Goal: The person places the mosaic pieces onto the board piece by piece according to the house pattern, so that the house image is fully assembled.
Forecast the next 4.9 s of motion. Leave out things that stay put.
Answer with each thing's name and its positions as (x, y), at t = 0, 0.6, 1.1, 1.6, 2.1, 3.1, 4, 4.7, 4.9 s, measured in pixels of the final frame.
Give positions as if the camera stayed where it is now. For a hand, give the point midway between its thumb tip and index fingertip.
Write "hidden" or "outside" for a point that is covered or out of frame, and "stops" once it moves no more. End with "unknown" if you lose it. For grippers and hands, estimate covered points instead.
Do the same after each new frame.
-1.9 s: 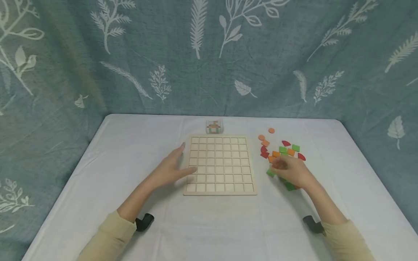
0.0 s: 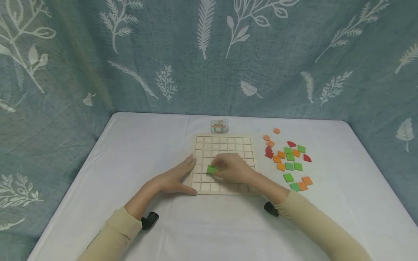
darker green square tile: (289, 167) (289, 167) (289, 167) (289, 167) (289, 167) (265, 162) (212, 177) (206, 177) (206, 177)
right hand: (205, 170) (199, 168) (201, 167) (237, 166) (279, 164) (257, 162) (203, 176) (200, 177) (204, 174)

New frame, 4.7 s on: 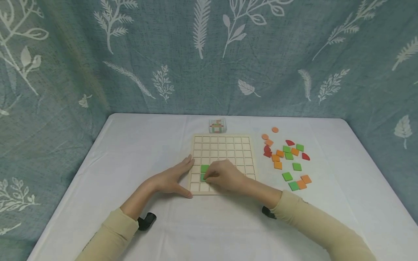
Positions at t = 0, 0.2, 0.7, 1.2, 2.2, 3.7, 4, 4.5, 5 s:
green square tile: (287, 176) (287, 176) (287, 176) (287, 176) (279, 175) (205, 185) stops
right hand: (198, 178) (202, 174) (246, 170) (274, 173) (269, 172) (197, 186) (197, 187) (208, 176) (247, 169)

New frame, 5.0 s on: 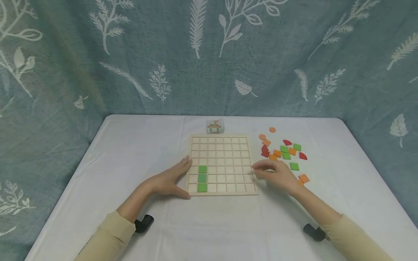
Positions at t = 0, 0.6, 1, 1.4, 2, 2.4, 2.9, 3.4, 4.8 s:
peach square tile: (266, 143) (266, 143) (266, 143) (266, 143) (259, 145) (233, 168) (215, 185) stops
right hand: (244, 168) (267, 162) (265, 151) (258, 143) (249, 146) (225, 167) (207, 185) (205, 189) (288, 181)

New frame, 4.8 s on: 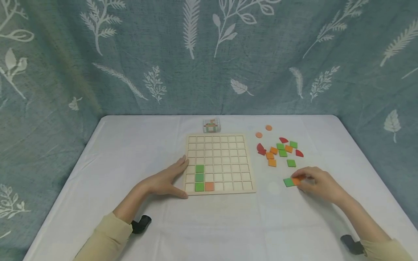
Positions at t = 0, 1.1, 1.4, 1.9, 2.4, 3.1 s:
peach square tile: (297, 181) (243, 181) (224, 187) (219, 186) stops
right hand: (284, 179) (235, 182) (217, 187) (210, 188) (218, 180) (281, 163)

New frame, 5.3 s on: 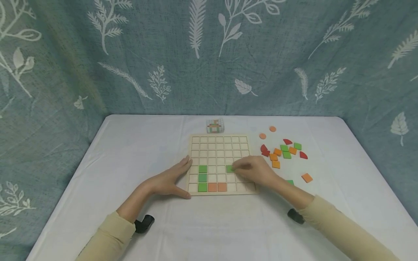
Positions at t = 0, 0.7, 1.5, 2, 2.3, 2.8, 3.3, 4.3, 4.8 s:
darker green square tile: (290, 183) (290, 183) (288, 182) (259, 177) (240, 178) (230, 177) stops
right hand: (224, 169) (263, 170) (276, 180) (251, 177) (233, 178) (223, 178) (226, 176) (271, 159) (277, 155)

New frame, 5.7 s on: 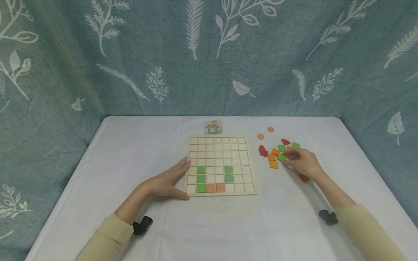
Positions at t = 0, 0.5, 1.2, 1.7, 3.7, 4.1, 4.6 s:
green square tile: (281, 157) (263, 165) (236, 187) (230, 187) stops
orange square tile: (274, 165) (274, 165) (274, 165) (274, 165) (265, 165) (243, 165) (216, 164)
right hand: (272, 157) (254, 165) (229, 185) (223, 188) (256, 164) (234, 164) (208, 164)

